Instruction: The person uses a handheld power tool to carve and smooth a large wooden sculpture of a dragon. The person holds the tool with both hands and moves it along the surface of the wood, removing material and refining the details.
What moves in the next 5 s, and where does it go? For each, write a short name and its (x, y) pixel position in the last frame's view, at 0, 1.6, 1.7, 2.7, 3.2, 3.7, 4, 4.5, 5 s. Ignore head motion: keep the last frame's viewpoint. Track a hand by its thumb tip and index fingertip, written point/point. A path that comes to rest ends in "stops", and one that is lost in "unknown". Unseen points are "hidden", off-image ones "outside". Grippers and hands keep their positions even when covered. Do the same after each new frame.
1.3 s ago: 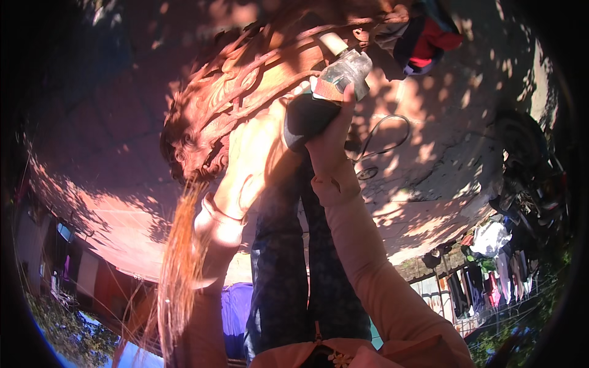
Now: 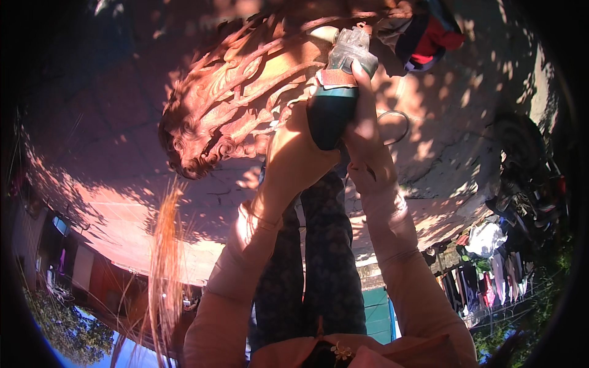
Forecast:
teal angle grinder with sanding drum: (338, 83) (341, 90) (341, 91) (330, 92) (345, 95) (351, 96) (352, 91) (355, 95) (351, 97)
left hand: (337, 150)/(312, 109) (333, 165)/(325, 129) (331, 164)/(323, 130) (332, 162)/(320, 130) (359, 160)/(331, 131) (371, 158)/(339, 133) (368, 154)/(336, 126) (356, 155)/(330, 124) (352, 158)/(329, 124)
right hand: (349, 75)/(334, 68) (355, 78)/(330, 74) (353, 79)/(330, 76) (345, 75)/(326, 75) (359, 77)/(335, 80) (359, 75)/(339, 82) (364, 74)/(340, 80) (371, 81)/(338, 77) (368, 84)/(339, 77)

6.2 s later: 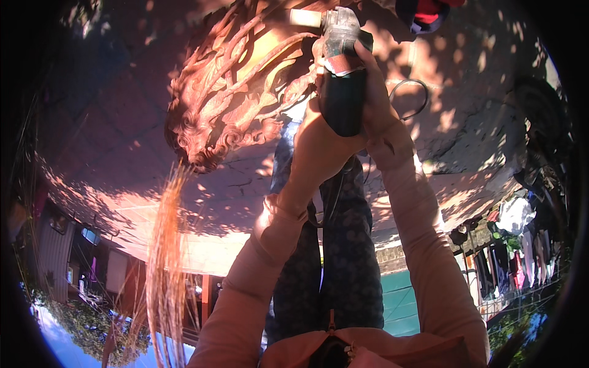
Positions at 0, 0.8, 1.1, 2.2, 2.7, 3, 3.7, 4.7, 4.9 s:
teal angle grinder with sanding drum: (344, 66) (331, 68) (335, 60) (341, 75) (327, 69) (309, 68) (300, 65) (316, 60) (311, 77)
left hand: (362, 140)/(335, 107) (351, 145)/(332, 109) (354, 138)/(336, 101) (337, 143)/(320, 108) (320, 145)/(303, 103) (295, 144)/(291, 99) (275, 141)/(278, 87) (289, 133)/(284, 89) (295, 149)/(285, 103)
right hand: (360, 44)/(329, 50) (341, 46)/(323, 44) (345, 37)/(323, 39) (360, 53)/(330, 56) (351, 56)/(320, 48) (334, 49)/(303, 47) (330, 49)/(297, 45) (344, 49)/(304, 44) (334, 57)/(306, 51)

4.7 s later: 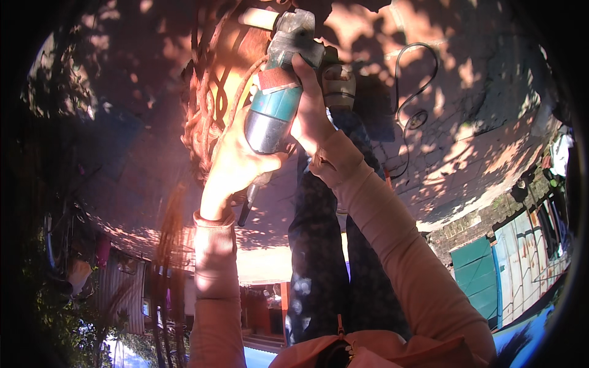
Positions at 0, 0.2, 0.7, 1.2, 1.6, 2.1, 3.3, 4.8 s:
teal angle grinder with sanding drum: (281, 81) (284, 99) (284, 103) (280, 101) (294, 78) (323, 67) (325, 58) (309, 70)
left hand: (283, 161)/(267, 119) (294, 173)/(273, 131) (305, 178)/(285, 137) (314, 173)/(295, 135) (333, 150)/(313, 117) (361, 133)/(326, 107) (350, 137)/(315, 101) (314, 152)/(286, 110)
right hand: (299, 58)/(265, 69) (294, 70)/(271, 75) (294, 72)/(271, 79) (282, 72)/(269, 73) (301, 53)/(284, 64) (331, 41)/(301, 55) (339, 34)/(301, 50) (332, 45)/(289, 56)

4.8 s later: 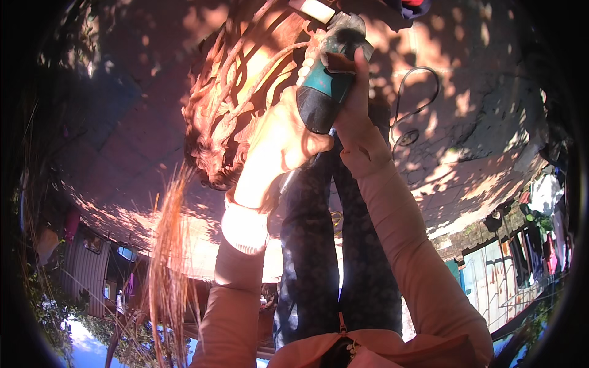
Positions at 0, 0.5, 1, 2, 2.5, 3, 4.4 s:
teal angle grinder with sanding drum: (335, 66) (313, 78) (317, 81) (349, 76) (364, 84) (416, 150) (312, 141)
left hand: (326, 144)/(303, 99) (299, 151)/(278, 105) (309, 156)/(285, 115) (381, 139)/(343, 114) (397, 155)/(354, 123) (410, 222)/(376, 168) (325, 200)/(299, 168)
right hand: (359, 50)/(317, 50) (344, 60)/(298, 63) (346, 62)/(301, 64) (360, 52)/(331, 61) (384, 58)/(346, 70) (448, 143)/(396, 130) (326, 121)/(299, 131)

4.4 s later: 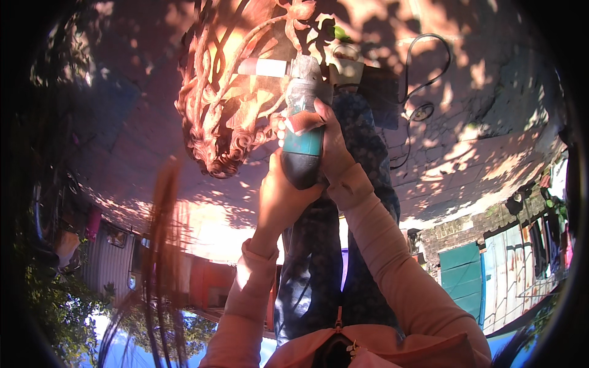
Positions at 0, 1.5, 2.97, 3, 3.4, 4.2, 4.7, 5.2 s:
teal angle grinder with sanding drum: (305, 121) (328, 105) (318, 110) (322, 110) (309, 114) (321, 114) (319, 115) (328, 112)
left hand: (323, 184)/(295, 150) (332, 170)/(307, 136) (332, 174)/(301, 141) (335, 172)/(304, 138) (331, 175)/(301, 144) (344, 177)/(309, 139) (347, 180)/(307, 142) (352, 176)/(310, 140)
right hand: (319, 98)/(291, 110) (344, 82)/(311, 87) (332, 85)/(300, 97) (337, 84)/(304, 95) (324, 85)/(298, 95) (332, 84)/(302, 103) (329, 89)/(306, 102) (340, 83)/(305, 104)

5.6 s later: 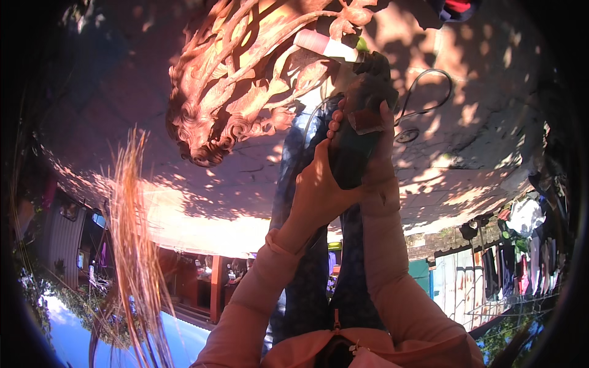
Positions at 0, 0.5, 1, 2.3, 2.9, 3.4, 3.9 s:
teal angle grinder with sanding drum: (364, 120) (362, 120) (363, 122) (315, 126) (307, 134) (339, 126) (351, 122)
left hand: (366, 188)/(331, 143) (362, 187)/(328, 142) (358, 188)/(327, 140) (284, 192)/(269, 133) (303, 208)/(274, 157) (337, 194)/(310, 150) (346, 191)/(321, 146)
right hand: (383, 98)/(342, 102) (385, 100)/(342, 102) (387, 106)/(343, 104) (348, 123)/(302, 106) (335, 117)/(290, 119) (362, 104)/(322, 116) (375, 100)/(332, 106)

